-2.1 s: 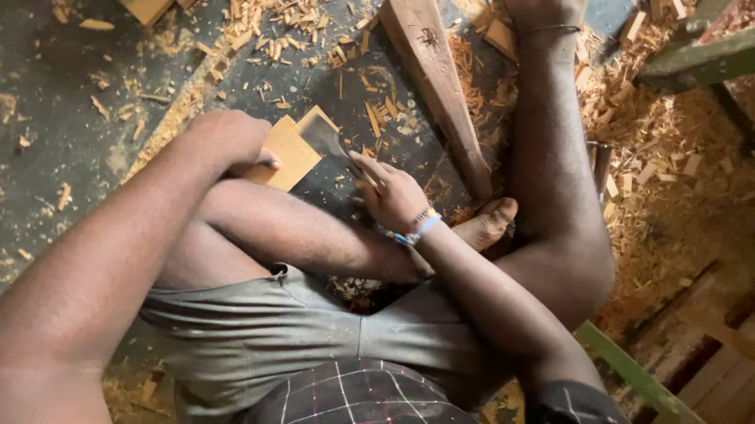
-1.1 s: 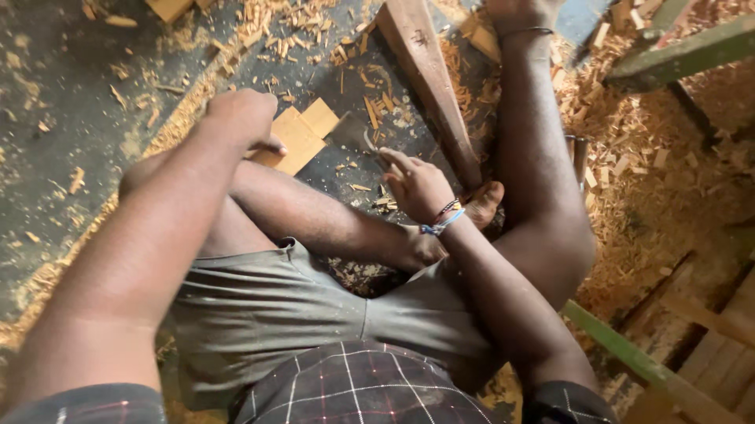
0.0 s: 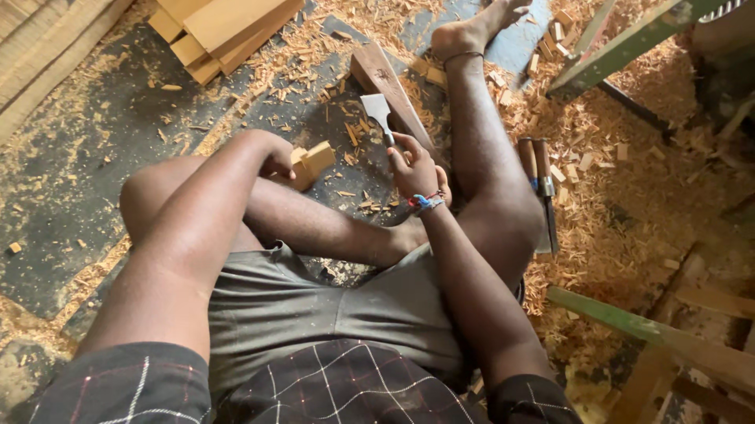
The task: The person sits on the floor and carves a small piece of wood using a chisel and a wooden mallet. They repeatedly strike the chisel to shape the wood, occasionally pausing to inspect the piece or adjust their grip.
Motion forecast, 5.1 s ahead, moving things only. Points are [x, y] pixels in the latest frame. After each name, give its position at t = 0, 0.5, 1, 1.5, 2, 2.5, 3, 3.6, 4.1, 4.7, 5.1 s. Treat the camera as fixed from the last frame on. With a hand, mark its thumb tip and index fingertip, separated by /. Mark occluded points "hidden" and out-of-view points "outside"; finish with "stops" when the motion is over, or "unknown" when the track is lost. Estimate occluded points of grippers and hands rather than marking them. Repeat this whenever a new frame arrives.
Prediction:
wide chisel with light wooden handle: [388, 137] [386, 137] [365, 144] [387, 118] [308, 67] [316, 86] [311, 86] [319, 95] [318, 97] stops
tapered wooden mallet: [396, 104] [396, 104] [396, 104] [396, 104] [398, 92] [435, 59] [610, 14] outside [359, 85] [350, 90] [540, 12]
short plank with tenon ends: [307, 167] [307, 161] [307, 162] [309, 148] stops
left hand: [293, 187]/[276, 160] [293, 183]/[280, 157] [304, 186]/[290, 162] [368, 110]/[380, 87] [337, 83]/[325, 82] [343, 92]/[328, 95] [340, 93]/[329, 98] [343, 105]/[335, 105] stops
right hand: [390, 152]/[391, 137] [386, 152]/[388, 136] [372, 162]/[369, 144] [412, 118]/[389, 112] [412, 139]/[426, 127] [436, 114]/[442, 121] [528, 55]/[529, 39] [449, 69]/[467, 46] [432, 106]/[443, 97] [430, 111]/[443, 92] [439, 78]/[471, 64]

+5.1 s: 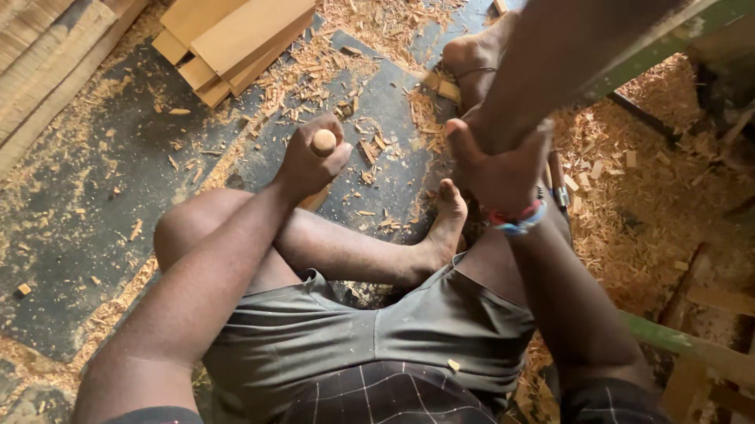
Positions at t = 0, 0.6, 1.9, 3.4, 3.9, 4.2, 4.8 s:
wide chisel with light wooden handle: [323, 145] [355, 155] [406, 179] [337, 135] [339, 144] stops
tapered wooden mallet: [554, 65] [412, 146] [435, 174] [415, 162] [445, 116] [441, 118] [685, 67]
short plank with tenon ends: [315, 199] hidden [338, 203] [312, 204] stops
left hand: [347, 145]/[338, 148] [354, 120]/[359, 116] [331, 218]/[334, 189] [364, 148]/[356, 134] [365, 155]/[348, 150] [363, 157]/[348, 154] [359, 163]/[349, 160]
right hand: [451, 129]/[484, 114] [387, 203]/[369, 181] [414, 193]/[397, 196] [395, 209]/[397, 200] [398, 205]/[410, 175] [400, 208]/[410, 177] [520, 90]/[541, 78]

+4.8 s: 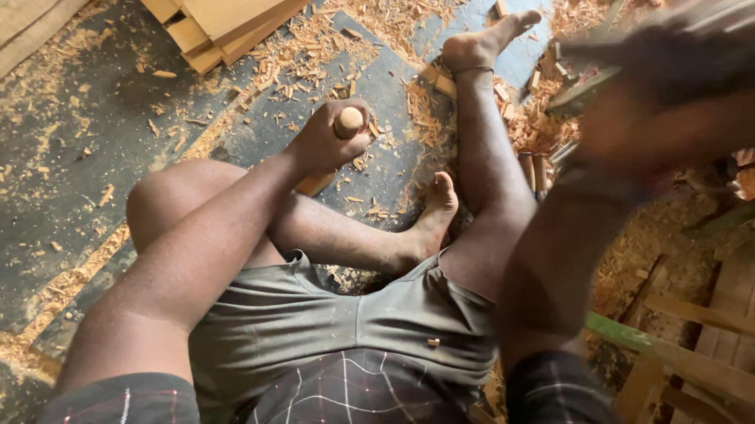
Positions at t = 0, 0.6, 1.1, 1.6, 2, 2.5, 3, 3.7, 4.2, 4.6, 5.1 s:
wide chisel with light wooden handle: [348, 124] [340, 117] [329, 114] [328, 120] [308, 102] [330, 106] [336, 120] [334, 116] [294, 85] [335, 106] [320, 150]
tapered wooden mallet: [690, 65] [686, 58] [439, 46] [356, 70] [455, 126] [519, 74] [640, 58] [374, 61] [434, 141] [415, 136] [362, 112]
left hand: [366, 140]/[357, 137] [358, 134]/[350, 129] [344, 128]/[335, 127] [347, 137]/[336, 135] [338, 106]/[325, 110] [358, 119]/[346, 115] [353, 134]/[342, 132] [351, 129]/[342, 124] [317, 69]/[305, 80] [364, 111]/[350, 113] [354, 119]/[341, 122]
right hand: [530, 78]/[551, 66] [544, 41]/[585, 16] [469, 117]/[484, 96] [455, 93]/[466, 67] [418, 196]/[432, 188] [456, 147]/[463, 147] [475, 37]/[484, 34] [445, 122]/[452, 112] [414, 200]/[418, 203] [413, 198]/[415, 197] [440, 139]/[453, 125]

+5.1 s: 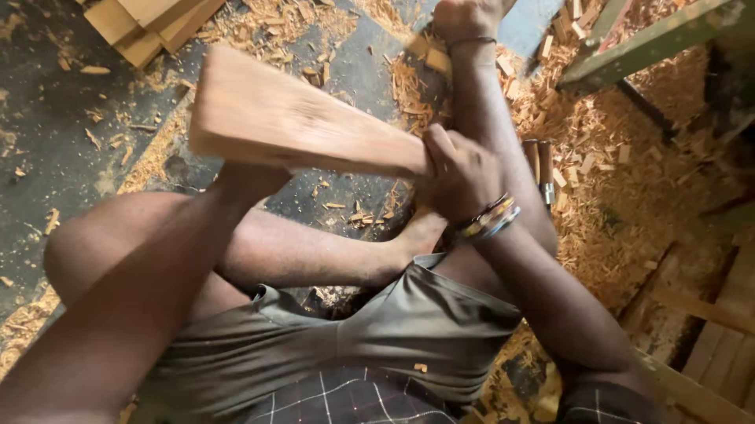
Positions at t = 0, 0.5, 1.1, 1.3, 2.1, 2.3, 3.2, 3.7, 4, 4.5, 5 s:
wide chisel with light wooden handle: [265, 174] [290, 106] [311, 95] [315, 101] [311, 110] [307, 111] [273, 115] [240, 138] [219, 153] [183, 180] [183, 180]
tapered wooden mallet: [313, 126] [424, 102] [491, 62] [393, 68] [441, 100] [408, 107] [438, 109] [424, 121] [417, 102] [404, 130] [404, 130]
short plank with tenon ends: [270, 189] [270, 189] [270, 189] [270, 189] [270, 189] [270, 189] [270, 189] [270, 189] [281, 179] [293, 139] [247, 203]
left hand: [306, 132]/[289, 136] [333, 81]/[317, 68] [349, 74]/[336, 58] [347, 91]/[334, 76] [355, 84]/[334, 73] [352, 84]/[336, 78] [290, 124]/[266, 88] [259, 132]/[246, 110] [282, 206]/[278, 168] [241, 154]/[195, 81] [95, 133]/[187, 123]
right hand: [413, 156]/[429, 141] [402, 203]/[402, 196] [441, 91]/[451, 84] [441, 142]/[450, 115] [406, 142]/[419, 132] [417, 150]/[429, 131] [412, 173]/[423, 168] [405, 183]/[420, 176] [403, 169]/[417, 161] [384, 194]/[398, 153] [370, 252]/[361, 229]

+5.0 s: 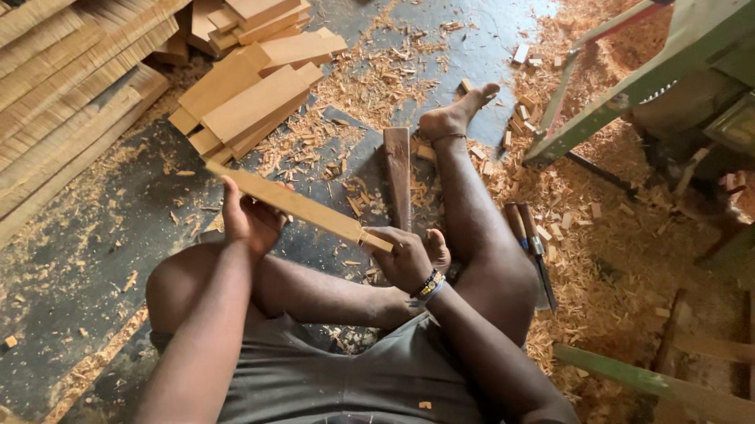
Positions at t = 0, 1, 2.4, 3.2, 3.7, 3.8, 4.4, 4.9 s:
short plank with tenon ends: [297, 206] [333, 213] [282, 193] [237, 109] stops
left hand: [220, 179]/[264, 181] [327, 237]/[306, 188] [261, 187]/[266, 192] [286, 181]/[279, 182] [329, 228]/[323, 215] [317, 226]/[314, 212] [333, 221]/[335, 208] [358, 242]/[365, 225]
right hand: [371, 248]/[365, 231] [387, 251]/[386, 205] [393, 211]/[386, 207] [385, 223]/[382, 223] [398, 224]/[401, 213] [419, 219]/[423, 208] outside outside

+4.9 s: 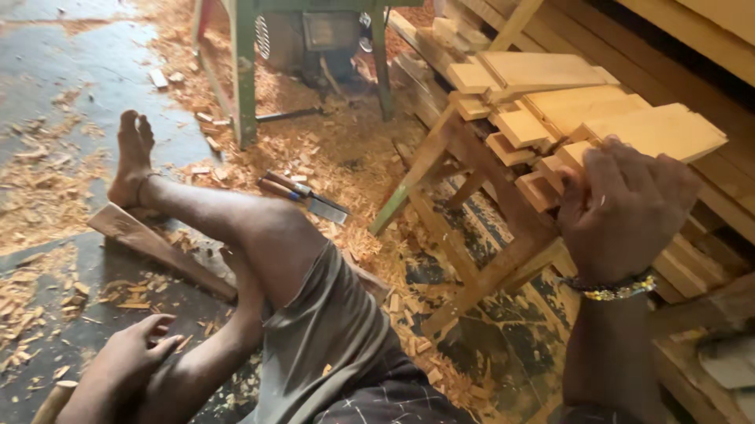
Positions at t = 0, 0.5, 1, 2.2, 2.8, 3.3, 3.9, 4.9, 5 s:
wide chisel with light wooden handle: [51, 406] [51, 406] [51, 406] [51, 406] [51, 406] outside [65, 370] [79, 361] [82, 359]
tapered wooden mallet: [159, 250] [159, 250] [159, 250] [159, 250] [159, 250] [143, 273] [176, 283] [162, 324] [161, 323]
short plank with tenon ends: [643, 138] [74, 280] [131, 364] [139, 398] [147, 413] stops
left hand: [176, 340]/[168, 321] [156, 332]/[4, 306] [128, 392]/[109, 361] outside [92, 423]/outside outside [51, 345]/[45, 355] [71, 342]/[59, 361] [74, 343]/[61, 361]
right hand: [564, 166]/[594, 163] [184, 319]/[175, 250] [169, 307]/[171, 307] [214, 348]/[199, 345] [206, 335]/[196, 320] [191, 314]/[183, 274] [207, 299]/[208, 310] [189, 360]/[198, 357] [189, 361]/[197, 356]

